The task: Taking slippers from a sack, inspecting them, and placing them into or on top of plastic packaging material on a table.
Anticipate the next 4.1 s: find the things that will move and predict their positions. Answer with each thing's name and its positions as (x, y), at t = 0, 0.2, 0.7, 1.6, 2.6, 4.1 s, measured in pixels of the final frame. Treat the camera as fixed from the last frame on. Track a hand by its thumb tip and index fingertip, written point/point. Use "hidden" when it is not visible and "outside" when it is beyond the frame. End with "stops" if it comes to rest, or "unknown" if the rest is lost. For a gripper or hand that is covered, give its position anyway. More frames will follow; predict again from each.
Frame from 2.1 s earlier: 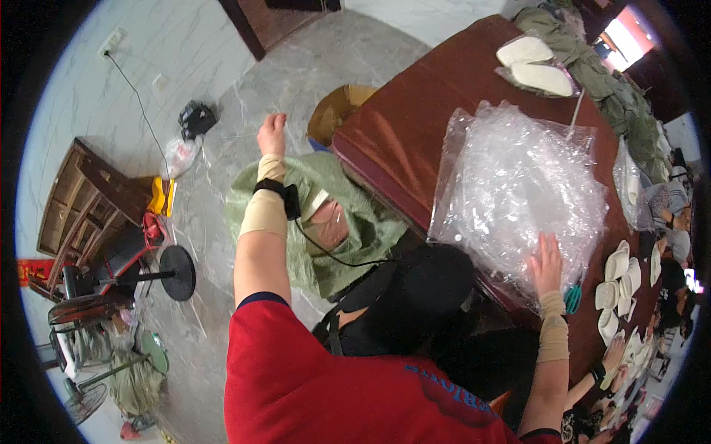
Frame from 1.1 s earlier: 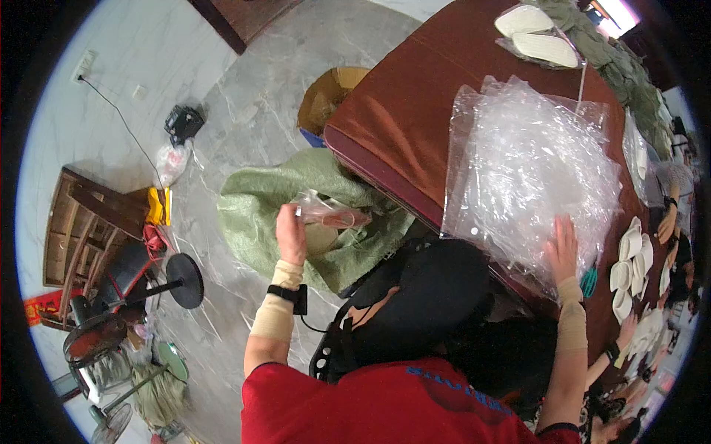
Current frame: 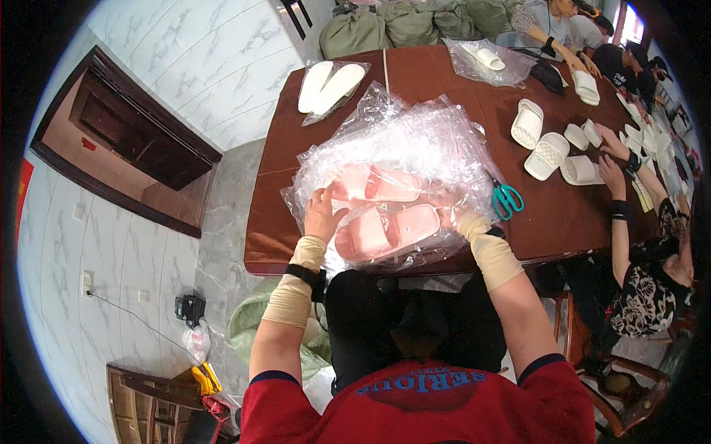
pair of pink slippers: (382, 211) (398, 209) (398, 209) (398, 211) (403, 218) (537, 123)
clear plastic bag: (383, 213) (406, 209) (394, 210) (396, 213) (409, 229) (416, 208)
left hand: (345, 209)/(333, 184) (353, 219)/(341, 193) (351, 218)/(335, 196) (355, 219)/(339, 195) (357, 218)/(347, 192) (362, 216)/(350, 195)
right hand: (432, 213)/(423, 196) (474, 185)/(472, 176) (445, 164)/(440, 168) (426, 209)/(424, 179) (425, 234)/(420, 210) (566, 148)/(569, 129)

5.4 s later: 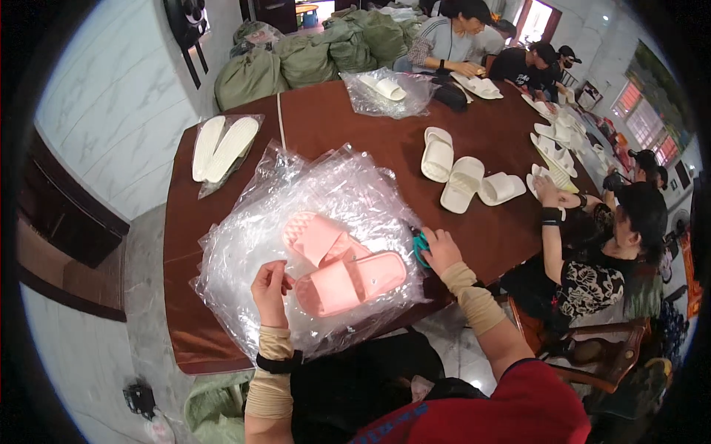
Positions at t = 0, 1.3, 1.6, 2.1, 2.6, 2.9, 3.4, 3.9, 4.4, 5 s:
pair of pink slippers: (341, 264) (341, 259) (366, 259) (368, 258) (437, 167) (479, 150) stops
pair of white slippers: hidden hidden hidden hidden hidden hidden (249, 411) (264, 397) (212, 421) (278, 261)
teal scissors: (420, 245) (431, 220) stops
clear plastic bag: hidden hidden hidden hidden hidden hidden (249, 411) (265, 397) (215, 424) (279, 268)
left hand: (281, 265)/(286, 264) (251, 264)/(233, 243) (303, 272)/(306, 242) (303, 275)/(304, 245) (297, 267)/(294, 238) (277, 264)/(268, 241) (223, 398)/(225, 396) (247, 400)/(241, 396) (191, 440)/(188, 437) (337, 392)/(342, 370)
right hand: (428, 247)/(431, 230) (357, 266)/(361, 261) (372, 278)/(372, 272) (375, 284)/(366, 288) (432, 189)/(422, 177) (345, 267)/(327, 241) (340, 272)/(323, 252) (345, 272)/(334, 248) (337, 271)/(328, 248) (323, 280)/(318, 250)

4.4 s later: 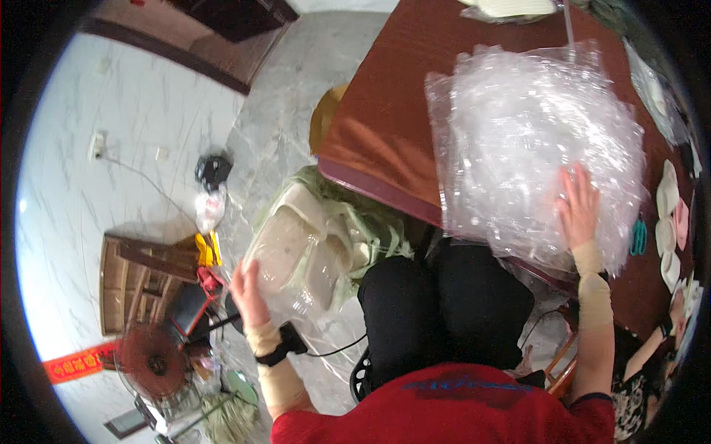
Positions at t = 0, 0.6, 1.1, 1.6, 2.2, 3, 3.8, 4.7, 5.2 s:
pair of white slippers: (302, 253) (536, 142) (586, 177) (553, 175) (545, 175) (545, 175) (540, 174) (618, 169) (688, 180)
clear plastic bag: (302, 258) (527, 149) (575, 179) (550, 182) (549, 191) (554, 185) (542, 182) (616, 179) (631, 221)
left hand: (254, 262)/(251, 254) (546, 340)/(553, 313) (523, 164)/(519, 145) (490, 150)/(490, 130) (479, 170)/(477, 134) unknown
right hand: (560, 197)/(566, 170) (550, 195)/(563, 165) (555, 203)/(569, 181) (568, 209)/(574, 184) (646, 205)/(642, 202) (612, 213)/(601, 197) (586, 196)/(589, 175) (650, 206)/(649, 193) unknown

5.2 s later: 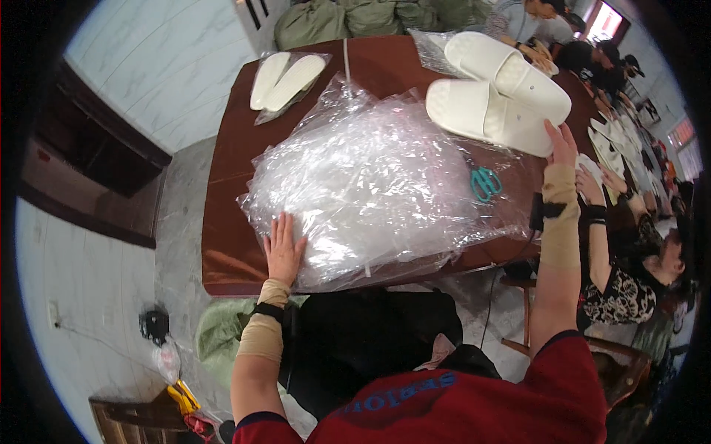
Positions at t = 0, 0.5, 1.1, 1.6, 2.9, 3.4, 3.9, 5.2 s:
pair of white slippers: hidden hidden hidden hidden hidden (268, 335) (212, 342) (364, 200)
clear plastic bag: (478, 178) (474, 196) (438, 50) (351, 202) hidden hidden hidden hidden
clear plastic bag: hidden hidden hidden hidden hidden (269, 335) (213, 343) (364, 204)
left hand: (305, 239)/(289, 215) (307, 239)/(292, 214) (310, 236)/(291, 212) (264, 223)/(260, 209) (226, 292)/(230, 290) (281, 340)/(279, 328) (205, 369)/(196, 363) (312, 221)/(292, 198)
right hand: (546, 121)/(549, 116) (523, 164)/(533, 156) (588, 4)/outside (417, 125)/(413, 119) (359, 237)/(345, 214) (357, 239)/(348, 212) (355, 238)/(343, 215) (349, 235)/(343, 212)

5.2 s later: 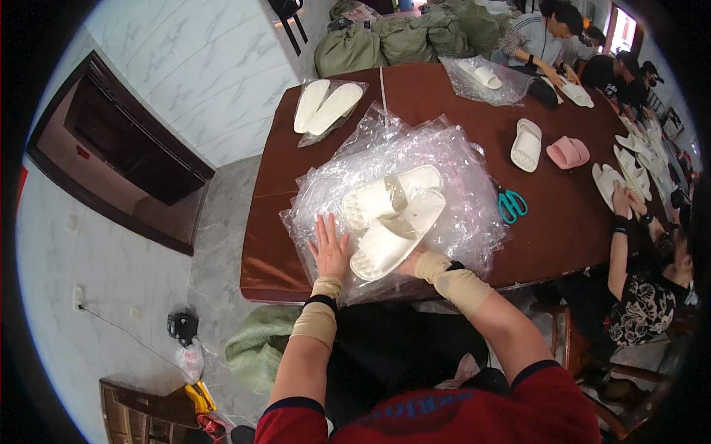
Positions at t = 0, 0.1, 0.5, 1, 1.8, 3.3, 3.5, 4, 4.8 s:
pair of white slippers: (394, 219) (398, 217) (402, 223) (402, 223) (416, 219) (396, 223) stops
teal scissors: (510, 203) (510, 203) (510, 203) (510, 203) (510, 203) (510, 203) (506, 197) (502, 206) (392, 256)
clear plastic bag: (394, 222) (398, 221) (406, 226) (415, 225) (417, 225) (402, 234) hidden hidden hidden
right hand: (380, 250)/(375, 230) (393, 252)/(385, 230) (460, 208)/(454, 210) (459, 174)/(454, 178) (451, 189)/(456, 180) (480, 189)/(483, 185) (506, 212)/(506, 197) (506, 213)/(511, 196) (407, 269)/(394, 236)

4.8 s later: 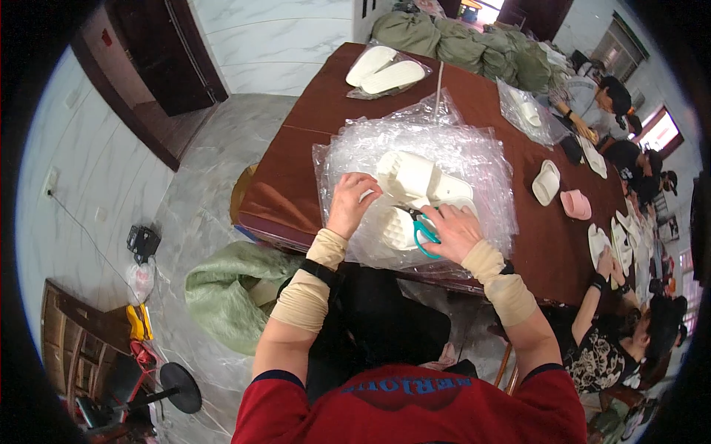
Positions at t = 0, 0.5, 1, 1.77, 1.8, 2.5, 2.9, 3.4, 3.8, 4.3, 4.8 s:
pair of white slippers: (420, 198) (420, 198) (420, 198) (420, 198) (420, 198) (442, 204) (424, 179) (564, 184) stops
teal scissors: (422, 228) (425, 233) (470, 207) (490, 237) (490, 237) (490, 237) (490, 237) (490, 237) hidden hidden hidden
left hand: (377, 195)/(376, 191) (379, 192)/(377, 188) (304, 165)/(306, 162) (225, 158)/(214, 149) (241, 155)/(231, 144) (380, 202)/(387, 178) (371, 198)/(370, 168) (311, 166)/(316, 156) (240, 278)/(243, 279) (276, 299)/(273, 291) (276, 277)/(276, 270)
right hand: (429, 245)/(429, 211) (433, 243)/(431, 212) (470, 214)/(473, 191) (492, 223)/(492, 216) (480, 222)/(481, 216) (475, 225)/(462, 221) (462, 195)/(450, 191) (534, 194)/(533, 175) (471, 237)/(472, 216) (485, 235)/(490, 212) (497, 234)/(498, 217)

